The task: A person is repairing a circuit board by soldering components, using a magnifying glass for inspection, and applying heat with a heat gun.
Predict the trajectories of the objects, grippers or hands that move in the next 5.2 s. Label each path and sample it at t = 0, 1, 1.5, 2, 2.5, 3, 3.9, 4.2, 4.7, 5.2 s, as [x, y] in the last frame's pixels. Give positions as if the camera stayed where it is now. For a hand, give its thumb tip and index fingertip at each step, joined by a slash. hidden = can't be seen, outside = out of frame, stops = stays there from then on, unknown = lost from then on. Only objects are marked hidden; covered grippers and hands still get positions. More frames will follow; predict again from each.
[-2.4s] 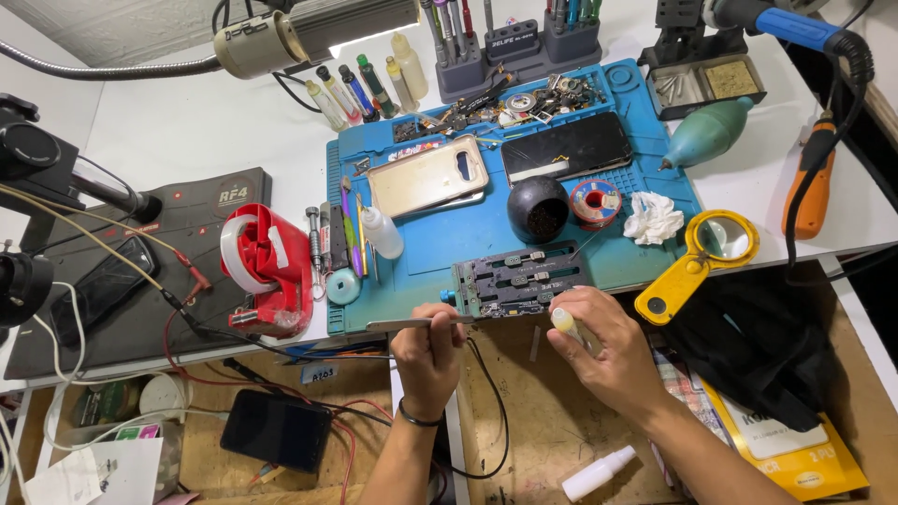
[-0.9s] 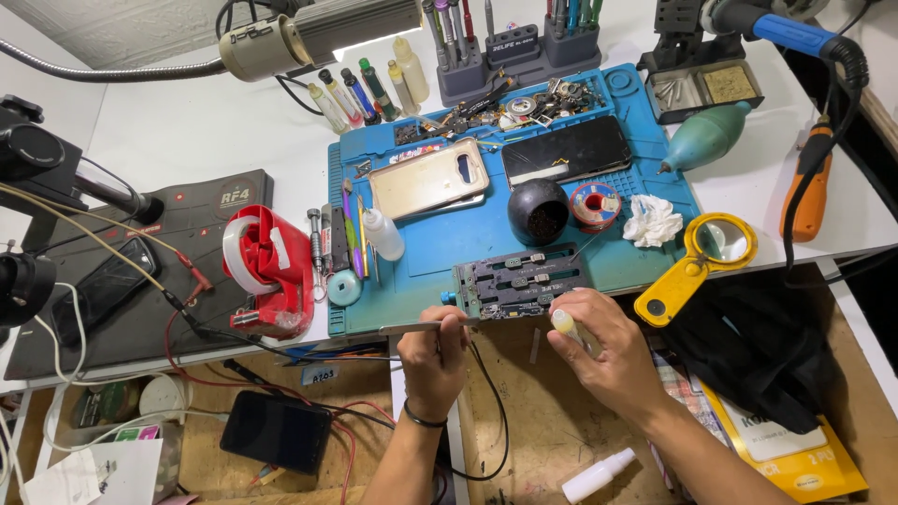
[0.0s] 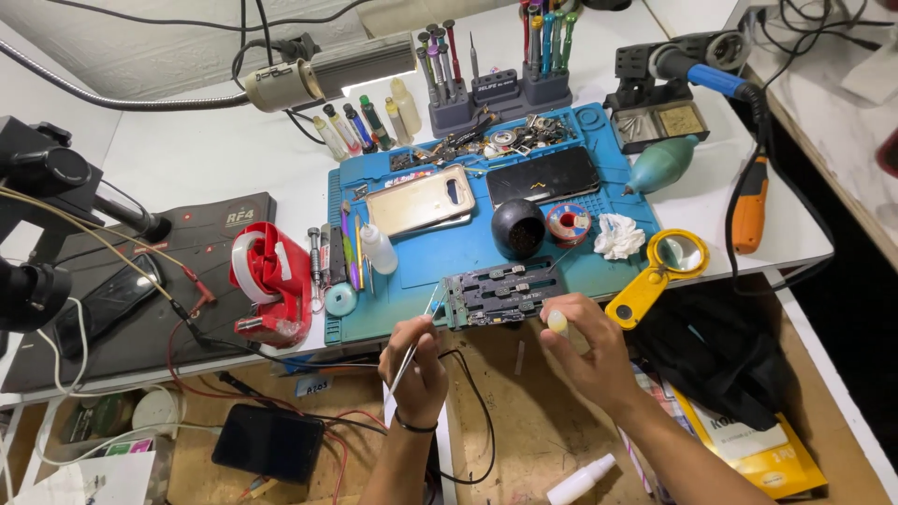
metal tweezers: [413, 346] [548, 392] [556, 392] [559, 393] [557, 394] [561, 395] [562, 390] [560, 392] [545, 393] [513, 375]
yellow flux syringe with pink tip: [565, 328] [804, 278] [737, 171] [701, 177] stops
blue-handled soldering iron: [700, 73] [700, 73] [700, 73] [700, 73] [700, 73] [700, 73] [836, 68] [833, 145] [668, 310] [640, 313]
left hand: [426, 339]/[429, 323] [560, 391]/[568, 365] [568, 390]/[579, 367] [572, 392]/[581, 368] [569, 390]/[579, 369] [573, 391]/[581, 373] [573, 384]/[582, 366] [572, 391]/[579, 366] [563, 375]/[565, 360] [526, 361]/[535, 341]
right hand: [545, 334]/[546, 327] [813, 269]/[806, 258] [728, 161]/[720, 169] [685, 178]/[696, 196] [691, 195]/[725, 141] [868, 39]/[810, 138] [871, 22]/[833, 54] [894, 193]/[855, 95] [661, 293]/[651, 267] [625, 310]/[616, 288]

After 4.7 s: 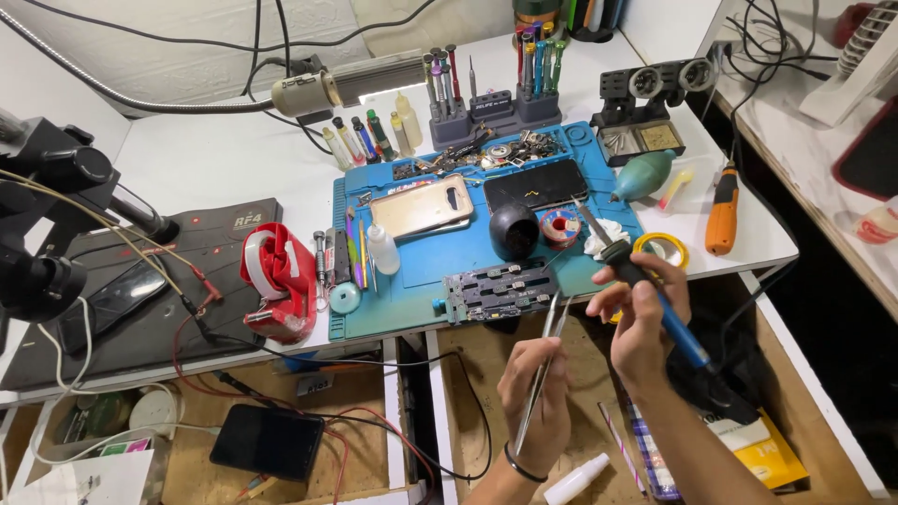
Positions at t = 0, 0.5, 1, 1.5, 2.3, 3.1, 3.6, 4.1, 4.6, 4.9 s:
metal tweezers: [540, 376] [511, 361] [495, 361] [513, 338] [510, 338] [519, 343] [509, 336] stops
blue-handled soldering iron: [650, 299] [626, 302] [623, 302] stops
left hand: [557, 358]/[559, 345] [523, 348]/[530, 329] [506, 341]/[518, 325] [532, 368]/[519, 322] [512, 348]/[521, 333] [523, 342]/[539, 331] [515, 339]/[533, 335] [517, 344]/[530, 336] [525, 344]/[534, 333] [525, 344]/[527, 332]
right hand: [643, 283]/[633, 262] [611, 300]/[603, 281] [609, 300]/[600, 279] stops

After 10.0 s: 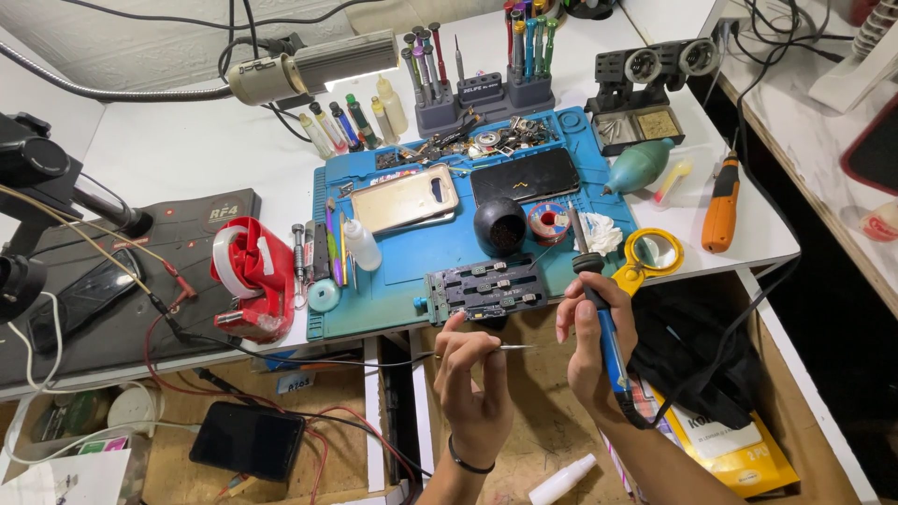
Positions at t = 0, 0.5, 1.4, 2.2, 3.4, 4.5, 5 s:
metal tweezers: [473, 349] [475, 351] [475, 353] [387, 259] [410, 292] [409, 287] [401, 281]
blue-handled soldering iron: [600, 306] [599, 306] [597, 322] [600, 315] [605, 329] [610, 316] [608, 338]
left hand: [493, 349]/[498, 349] [492, 350]/[499, 350] [490, 350]/[498, 353] [411, 254]/[421, 245] [442, 287]/[443, 282] [442, 282]/[447, 280] [440, 278]/[444, 278]
right hand: [585, 305]/[580, 279] [584, 305]/[579, 280] [563, 303]/[571, 291] [571, 292]/[590, 279] [575, 305]/[589, 295] [581, 303]/[592, 287] [583, 322]/[583, 320]

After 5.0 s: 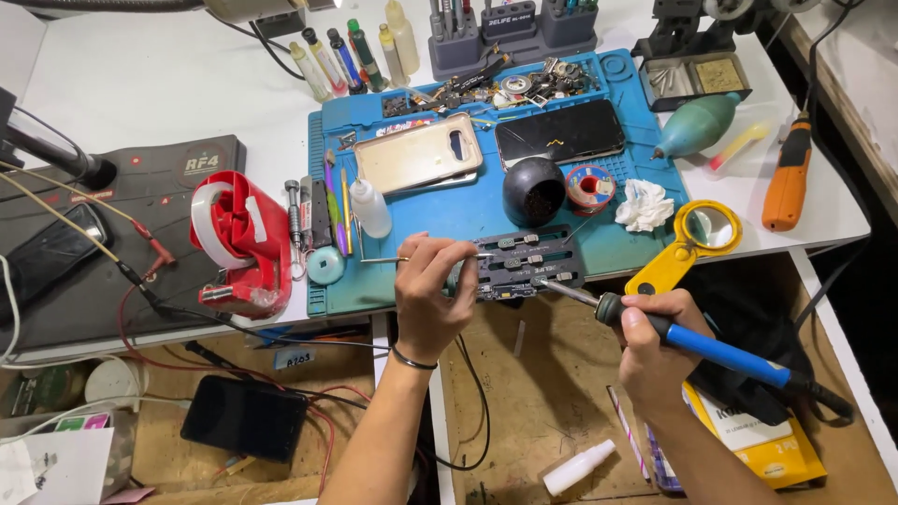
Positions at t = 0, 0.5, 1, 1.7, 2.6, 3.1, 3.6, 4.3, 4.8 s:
metal tweezers: [425, 258] [427, 255] [433, 267] [477, 204] [492, 188] [483, 170] [463, 162] [474, 187] [451, 280]
blue-handled soldering iron: [662, 330] [669, 313] [672, 312] [684, 303] [684, 300] [686, 302] [681, 303] stops
black round soldering tip cleaner: [533, 192] [533, 192] [533, 192] [538, 193] [548, 183] [523, 184] [490, 165] [501, 188] [505, 191]
left hand: [471, 255]/[476, 256] [471, 249]/[470, 235] [490, 278]/[461, 277] [522, 189]/[499, 158] [557, 179]/[527, 151] [515, 176]/[524, 146] [469, 160]/[470, 136] [480, 185]/[475, 159] [501, 310]/[482, 236]
right hand: [634, 310]/[633, 307] [645, 289]/[647, 271] [644, 287]/[650, 268] [662, 281]/[661, 265] [663, 270]/[661, 252] [666, 275]/[662, 257] [662, 272]/[656, 256] [657, 272]/[653, 257] [653, 271]/[649, 256]

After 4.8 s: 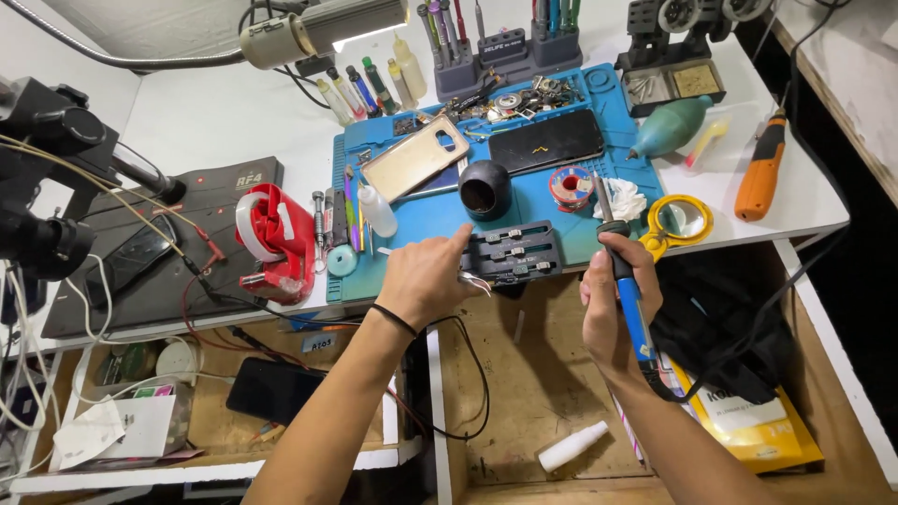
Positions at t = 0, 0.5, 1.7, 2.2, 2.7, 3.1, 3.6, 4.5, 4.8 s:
metal tweezers: [438, 268] [432, 264] [431, 265] [430, 266] [430, 261] [440, 262] [434, 263] [461, 296] [468, 291]
blue-handled soldering iron: [624, 275] [627, 275] [607, 282] [605, 281] [606, 281] [606, 279] [593, 279] [563, 289] [559, 287]
left hand: [481, 294]/[466, 230] [477, 304]/[465, 230] [485, 302]/[459, 245] [492, 298]/[460, 251] [493, 289]/[458, 249] [490, 289]/[464, 251] [496, 292]/[465, 223] [496, 281]/[491, 270] [499, 275]/[499, 268]
right hand: [601, 251]/[599, 239] [604, 250]/[602, 237] [584, 264]/[577, 244] [582, 264]/[575, 245] [582, 264]/[575, 246] [582, 263]/[575, 244] [573, 263]/[565, 241] [538, 279]/[532, 260] [530, 276]/[523, 257]

